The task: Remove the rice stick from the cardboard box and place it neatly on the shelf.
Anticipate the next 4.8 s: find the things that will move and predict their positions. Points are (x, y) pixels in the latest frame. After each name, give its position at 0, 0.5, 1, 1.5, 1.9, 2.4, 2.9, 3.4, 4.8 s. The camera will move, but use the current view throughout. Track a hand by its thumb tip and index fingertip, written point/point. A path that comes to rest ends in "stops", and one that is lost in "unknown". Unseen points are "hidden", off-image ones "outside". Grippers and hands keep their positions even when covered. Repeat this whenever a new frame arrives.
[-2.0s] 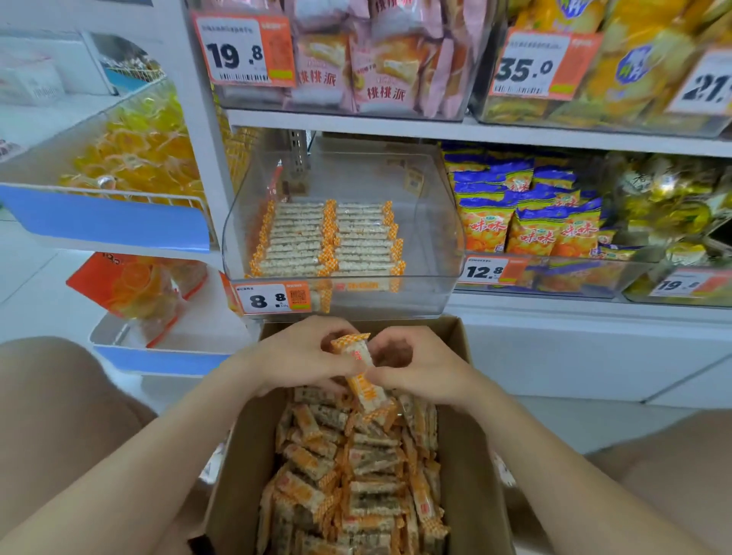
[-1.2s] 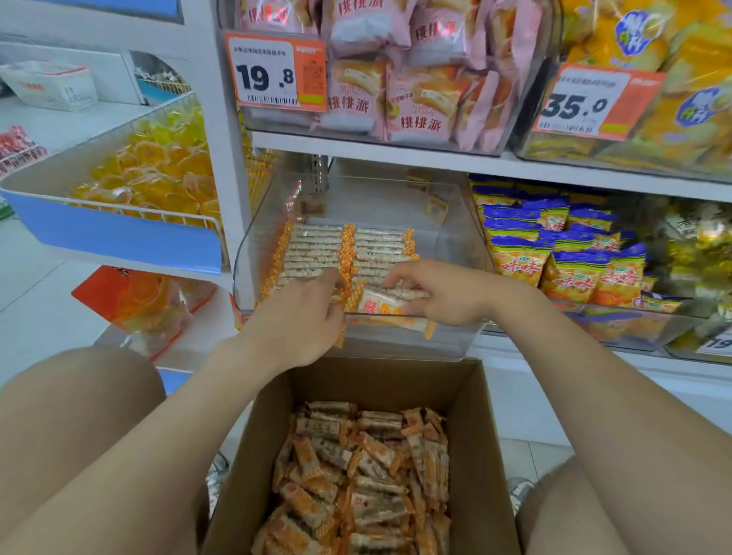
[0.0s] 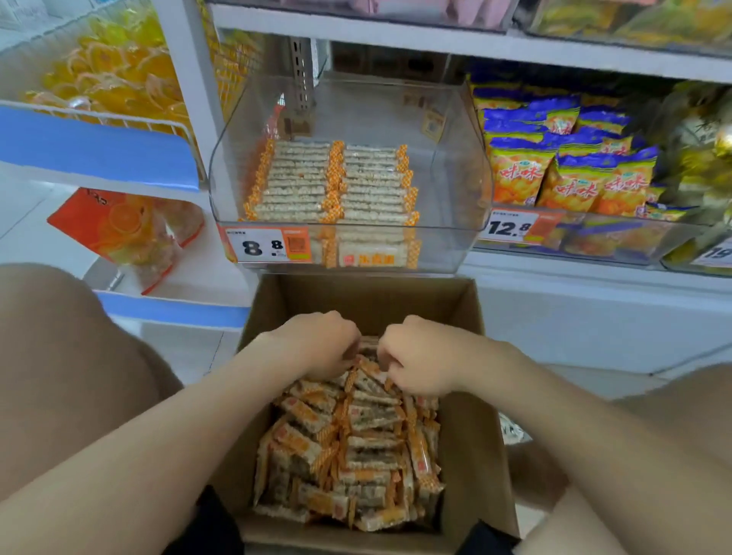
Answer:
pair of orange-and-white rice stick packets: hidden hidden (365, 409) (372, 350) (359, 327) (435, 191) (426, 179) (419, 175) (432, 178)
left hand: (350, 357)/(350, 353) (304, 428)/(323, 414) (329, 422)/(329, 407) (339, 364)/(358, 348) (356, 338)/(365, 313) (368, 209)/(374, 164) (395, 206)/(379, 215) (387, 209)/(374, 206) (384, 381)/(385, 390)
right hand: (399, 361)/(404, 378) (398, 404)/(386, 404) (383, 420)/(377, 404) (387, 342)/(382, 334) (369, 338)/(371, 324) (435, 204)/(456, 170) (437, 162)/(438, 133) (423, 162)/(412, 157) (448, 367)/(432, 366)

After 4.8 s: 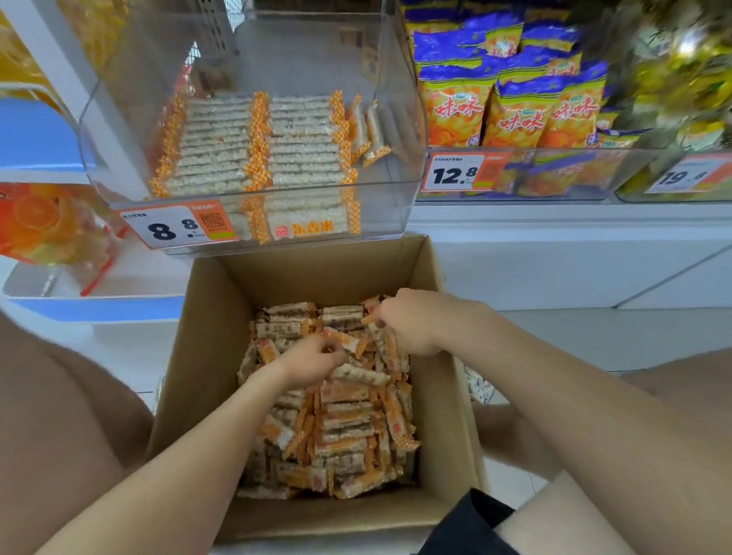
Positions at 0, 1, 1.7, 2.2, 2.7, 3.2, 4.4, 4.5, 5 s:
orange-and-white rice stick packet: (359, 374) (352, 122) (362, 131) (366, 125) (354, 129) (352, 119) stops
pair of orange-and-white rice stick packets: hidden hidden hidden hidden hidden hidden (330, 386) (333, 379) (338, 335)
left hand: (346, 352)/(349, 361) (390, 167)/(370, 88) (363, 158)/(351, 108) (387, 139)/(378, 102) (361, 149)/(359, 118) (347, 147)/(353, 143) (263, 388)/(286, 360) (265, 389)/(289, 372) (336, 357)/(324, 332)
right hand: (406, 332)/(391, 332) (367, 107)/(363, 103) (406, 117)/(405, 100) (406, 118)/(402, 100) (401, 124)/(401, 105) (388, 151)/(391, 144) (347, 407)/(350, 392) (338, 402)/(351, 393) (326, 339)/(346, 335)

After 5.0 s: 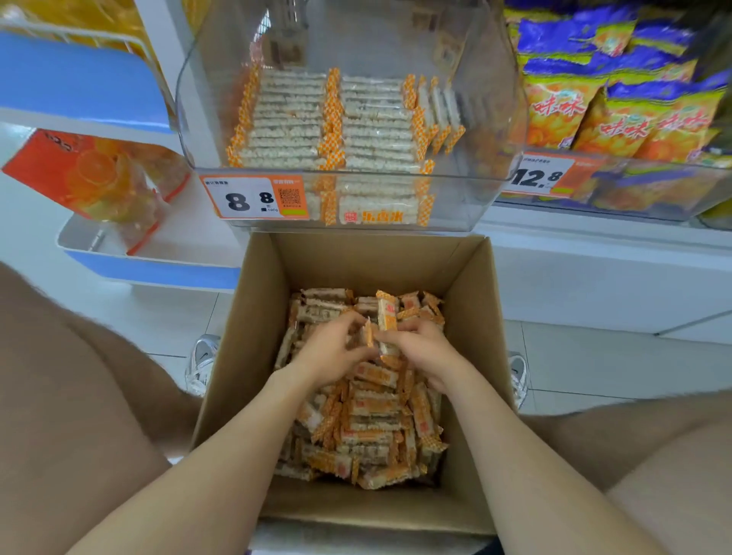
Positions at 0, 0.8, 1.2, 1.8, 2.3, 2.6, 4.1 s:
pair of orange-and-white rice stick packets: (382, 327) (404, 270) (402, 245) (487, 63) (441, 171) (462, 186) (454, 179)
left hand: (378, 349)/(367, 322) (392, 306)/(404, 189) (421, 236)/(433, 192) (482, 47)/(447, 29) (476, 145)/(451, 122) (472, 145)/(465, 153) (308, 419)/(315, 409)
right hand: (371, 330)/(388, 328) (426, 280)/(415, 260) (412, 257)/(403, 222) (469, 122)/(513, 73) (560, 58)/(556, 49) (544, 81)/(534, 82) (370, 359)/(363, 357)

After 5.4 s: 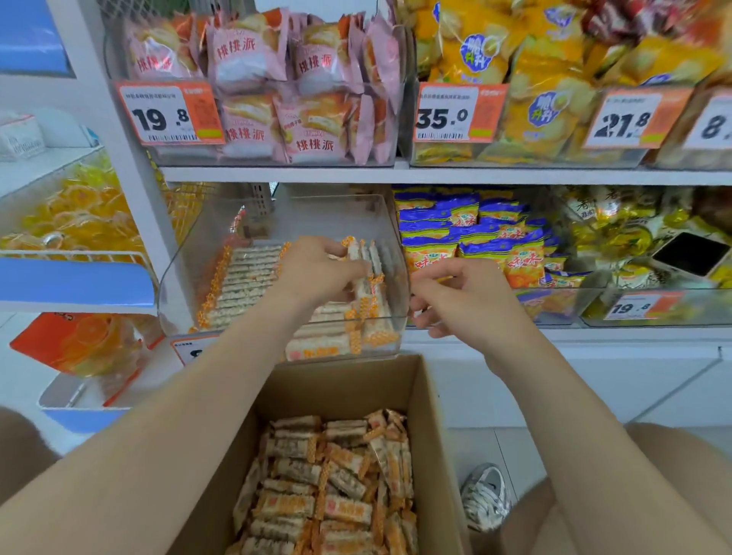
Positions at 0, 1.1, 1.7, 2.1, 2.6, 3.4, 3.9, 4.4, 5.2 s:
pair of orange-and-white rice stick packets: (379, 317) (383, 317) (376, 302) (363, 287) (368, 296) (387, 304) stops
orange-and-white rice stick packet: (361, 292) (366, 319) (365, 307) stops
bunch of orange-and-white rice stick packets: hidden hidden hidden hidden hidden hidden (317, 517) (320, 445) (280, 274)
left hand: (369, 268)/(346, 261) (387, 309)/(353, 287) (331, 315)/(322, 318) (309, 344)/(313, 303) (292, 353)/(301, 312) (272, 501)/(296, 480) (279, 526)/(286, 513) (298, 461)/(306, 437) (203, 283)/(201, 260)
right hand: (419, 284)/(410, 281) (405, 301)/(397, 307) (386, 326)/(375, 329) (354, 336)/(361, 322) (347, 342)/(348, 301) (356, 498)/(354, 500) (346, 522)/(353, 525) (330, 448)/(322, 437) (278, 297)/(287, 269)

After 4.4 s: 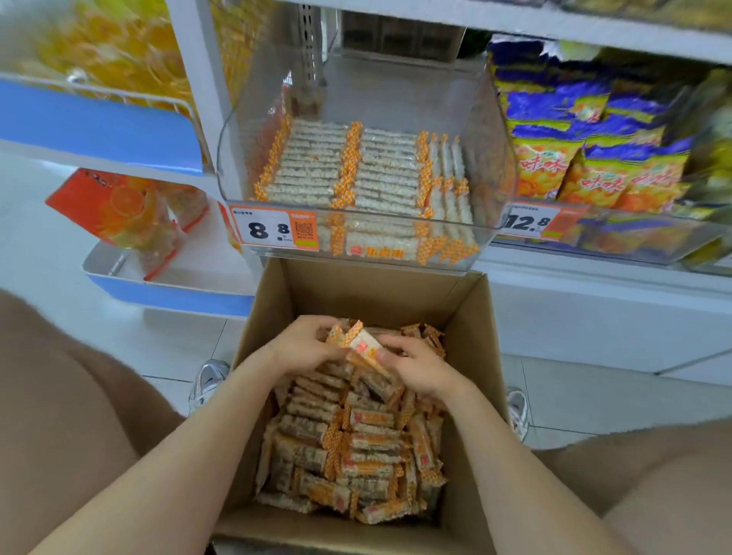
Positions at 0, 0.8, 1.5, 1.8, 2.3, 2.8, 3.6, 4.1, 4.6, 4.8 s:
bunch of orange-and-white rice stick packets: (364, 347) (354, 153) (314, 115) (317, 113) (310, 114) (307, 107) (316, 110) stops
bunch of orange-and-white rice stick packets: hidden hidden hidden hidden hidden hidden hidden (361, 432) (372, 380) (379, 344)
left hand: (347, 358)/(355, 337) (275, 145)/(272, 115) (316, 177)/(309, 204) (319, 176)/(312, 206) (320, 180)/(311, 207) (316, 168)/(304, 185) (312, 410)/(326, 402) (305, 408)/(315, 406) (329, 422)/(331, 409) (347, 385)/(347, 354)
right hand: (377, 351)/(368, 340) (364, 175)/(373, 143) (332, 113)/(323, 101) (330, 111)/(327, 92) (353, 110)/(338, 105) (345, 138)/(331, 103) (389, 412)/(384, 409) (361, 451)/(374, 438) (363, 391)/(372, 369) (373, 356)/(378, 338)

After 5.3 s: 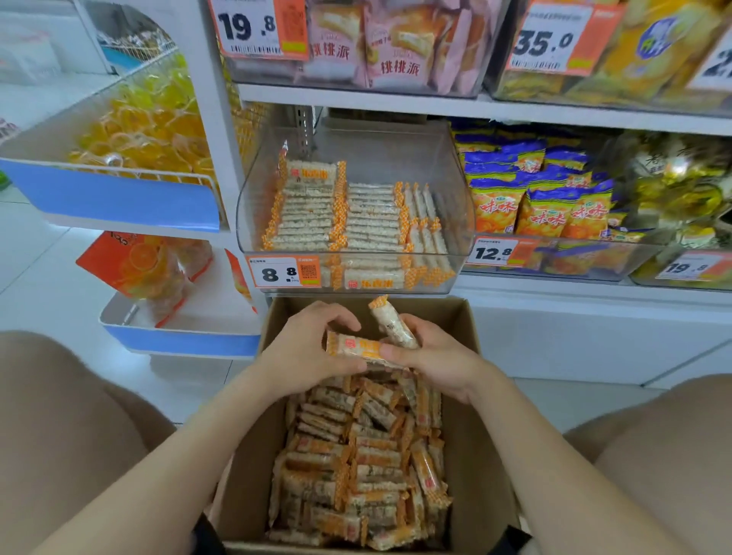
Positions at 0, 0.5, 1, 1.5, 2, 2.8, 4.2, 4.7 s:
bunch of orange-and-white rice stick packets: (375, 339) (361, 296) (354, 234) (364, 188) (363, 169) (308, 182) (307, 190) (307, 190)
left hand: (364, 364)/(361, 329) (359, 316)/(358, 276) (340, 220)/(336, 186) (294, 196)/(309, 175) (296, 175)/(310, 164) (294, 220)/(291, 198) (342, 385)/(343, 385) (315, 470)/(323, 459)
right hand: (376, 354)/(377, 331) (378, 310)/(370, 288) (363, 241)/(355, 206) (370, 196)/(379, 179) (376, 176)/(374, 153) (328, 185)/(325, 158) (391, 382)/(394, 390) (379, 456)/(379, 458)

